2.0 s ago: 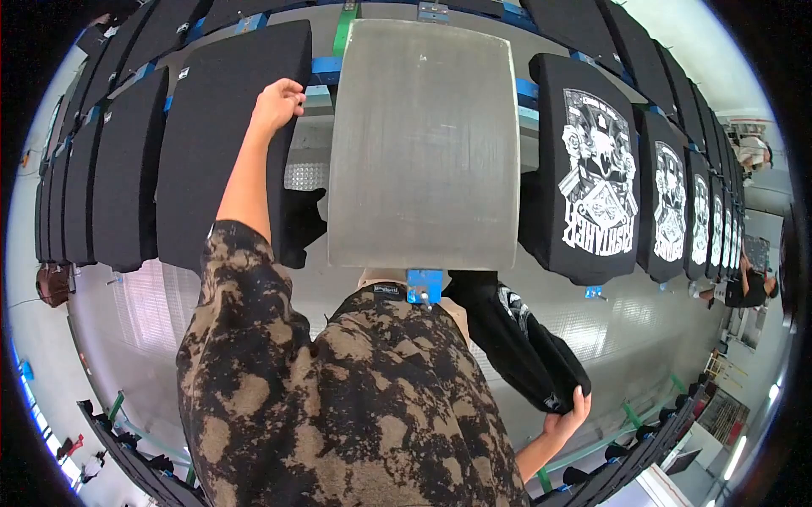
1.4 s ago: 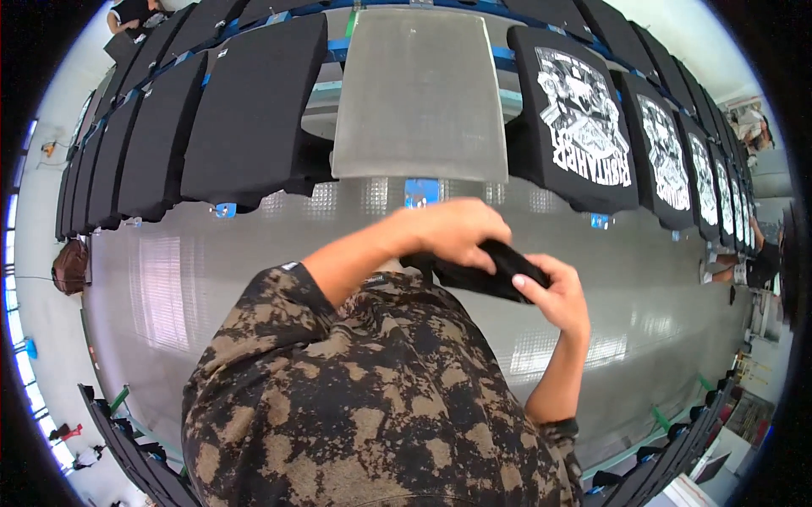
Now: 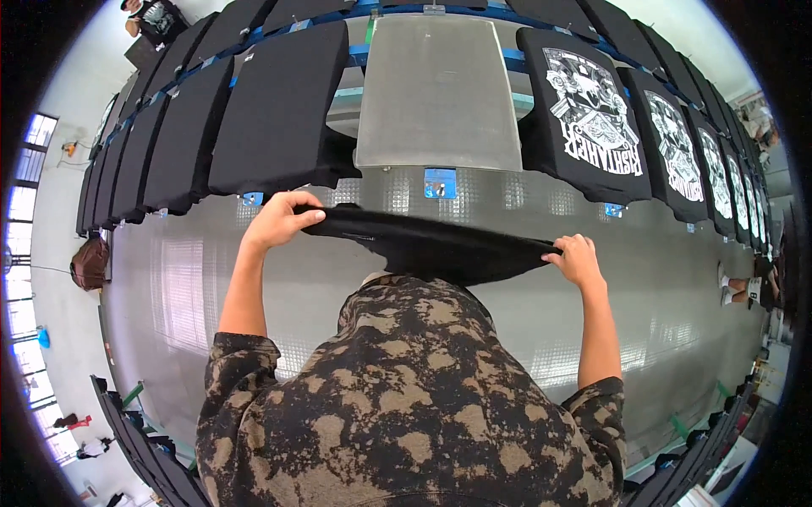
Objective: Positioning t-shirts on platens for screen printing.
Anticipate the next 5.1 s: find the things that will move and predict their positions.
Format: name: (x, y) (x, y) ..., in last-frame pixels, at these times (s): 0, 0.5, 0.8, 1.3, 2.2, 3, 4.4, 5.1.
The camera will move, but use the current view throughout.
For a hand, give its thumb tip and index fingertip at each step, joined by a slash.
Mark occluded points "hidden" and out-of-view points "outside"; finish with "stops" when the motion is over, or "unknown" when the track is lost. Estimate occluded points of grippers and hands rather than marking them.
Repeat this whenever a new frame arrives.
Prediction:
black printed t-shirt: (431, 247) (438, 214) (431, 195) (440, 117) (433, 101) (428, 104) (424, 118) (421, 118)
left hand: (321, 218)/(319, 211) (338, 165)/(341, 163) (338, 180)/(336, 182) (353, 37)/(355, 41) (344, 100)/(343, 104) (329, 174)/(329, 179) (326, 202)/(325, 207) (327, 205)/(328, 209)
right hand: (546, 257)/(556, 251) (538, 180)/(537, 176) (531, 187)/(532, 186) (538, 50)/(540, 55) (547, 115)/(548, 117) (528, 179)/(529, 185) (522, 209)/(526, 217) (522, 211)/(534, 198)

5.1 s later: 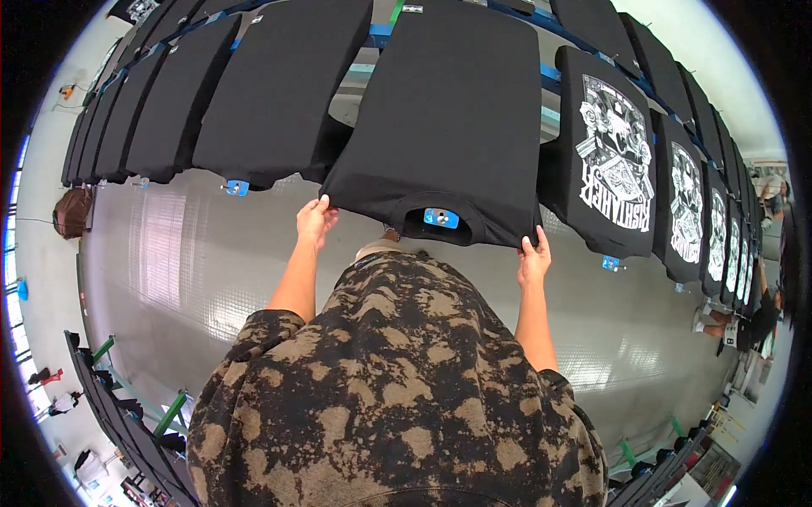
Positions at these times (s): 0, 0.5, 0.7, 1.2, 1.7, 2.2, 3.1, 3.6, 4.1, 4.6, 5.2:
black printed t-shirt: (444, 120) (457, 122) (456, 120) (458, 101) (459, 102) (453, 102) (459, 76) (464, 108) (457, 108) stops
left hand: (327, 196)/(327, 199) (324, 194)/(322, 198) (325, 195)/(322, 199) (361, 148)/(348, 135) (377, 85)/(380, 96) (380, 59)/(379, 65) (444, 69)/(442, 53) (455, 70)/(452, 53) (464, 38)/(461, 20) (453, 31)/(452, 15) (418, 190)/(416, 160)
right hand: (525, 237)/(539, 225) (521, 239)/(544, 231) (518, 240)/(541, 232) (532, 186)/(540, 180) (527, 144)/(547, 141) (507, 95)/(523, 81) (509, 62)/(523, 52) (558, 58)/(567, 65) (502, 56)/(520, 43) (516, 66)/(540, 61) (454, 207)/(461, 182)

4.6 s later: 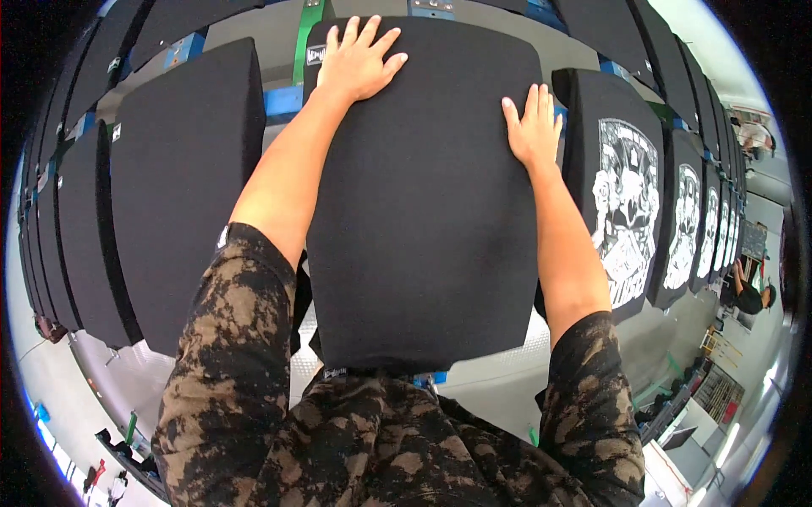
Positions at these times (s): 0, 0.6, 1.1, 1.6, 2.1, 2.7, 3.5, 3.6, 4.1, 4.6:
left hand: (403, 57)/(396, 25) (399, 331)/(388, 297) (355, 311)/(354, 323) (427, 304)/(418, 272) (443, 97)/(411, 61) (277, 208)/(242, 189) (196, 88)/(171, 93) (242, 63)/(218, 64) (315, 112)/(312, 101) (351, 231)/(319, 206)
right hand: (505, 101)/(537, 85) (440, 331)/(446, 309) (431, 336)/(427, 315) (487, 279)/(504, 253) (487, 301)/(503, 275) (494, 303)/(508, 278) (496, 308)/(510, 282) (501, 307)/(516, 281) (499, 303)/(514, 279) (496, 293)/(516, 271)

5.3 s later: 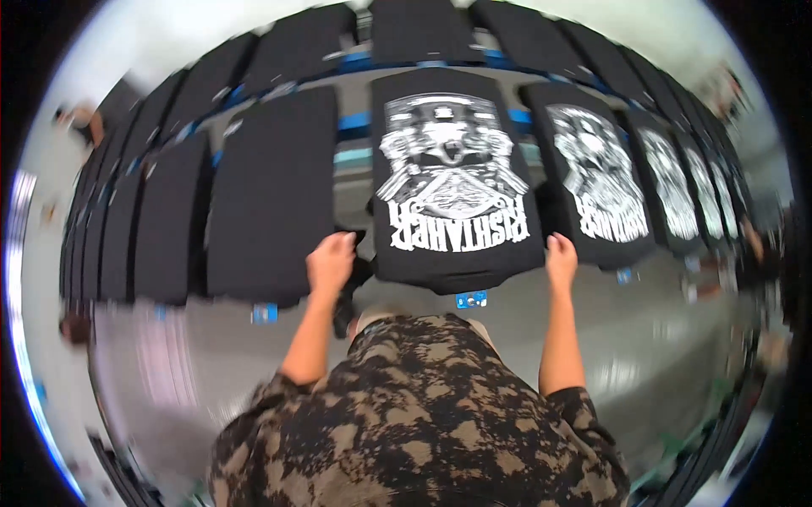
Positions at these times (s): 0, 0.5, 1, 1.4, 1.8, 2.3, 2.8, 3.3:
black printed t-shirt: (450, 177) (454, 179) (458, 202) (450, 333) (342, 427) (469, 380) (541, 366) (537, 354)
left hand: (350, 239)/(348, 239) (396, 248)/(384, 247) (390, 284)/(378, 289) (330, 470)/(299, 456) (195, 468)/(194, 469) (423, 439)/(417, 387) (433, 342)/(435, 332) (358, 227)/(354, 217)
right hand: (553, 235)/(555, 233) (537, 233)/(545, 230) (515, 308)/(522, 307) (576, 330)/(556, 327) (534, 324)/(521, 315) (437, 406)/(434, 382) (553, 367)/(547, 353) (547, 375)/(548, 363)

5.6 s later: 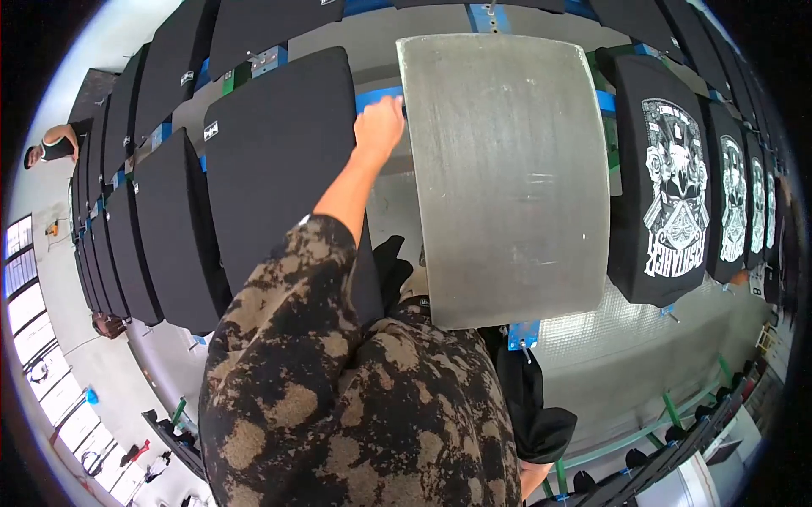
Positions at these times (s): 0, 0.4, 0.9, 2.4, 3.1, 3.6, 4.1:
black printed t-shirt: hidden hidden hidden (593, 392) (643, 376) (616, 391) (516, 429)
left hand: (398, 114)/(389, 115) (406, 183)/(405, 174) (344, 86)/(343, 79) (528, 272)/(522, 265) (636, 376)/(645, 368) (609, 391)/(624, 374) (516, 489)/(510, 491)

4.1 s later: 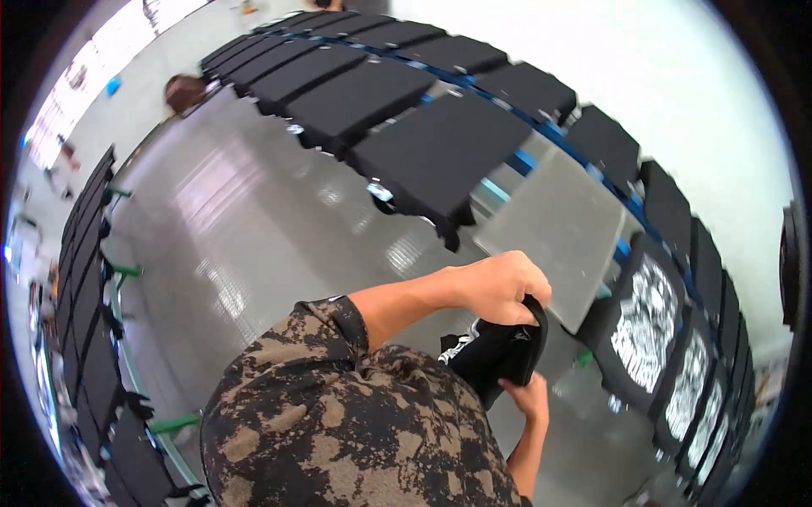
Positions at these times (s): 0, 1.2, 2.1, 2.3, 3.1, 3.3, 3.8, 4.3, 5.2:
black printed t-shirt: (497, 352) (298, 270) (469, 278) (477, 260) (510, 227) (514, 227) (512, 222) (508, 229) (451, 148)
left hand: (529, 318)/(529, 307) (279, 358)/(281, 353) (421, 207)/(423, 204) (427, 198)/(426, 199) (503, 130)/(502, 130) (516, 125)/(514, 124) (511, 128)/(513, 128) (444, 198)/(439, 200) (338, 281)/(331, 290)
right hand: (502, 384)/(513, 373) (403, 267)/(412, 261) (544, 295)/(545, 293) (547, 286)/(549, 286) (601, 209)/(602, 206) (613, 198)/(614, 197) (603, 202)/(607, 204) (543, 292)/(551, 292) (546, 166)/(543, 130)

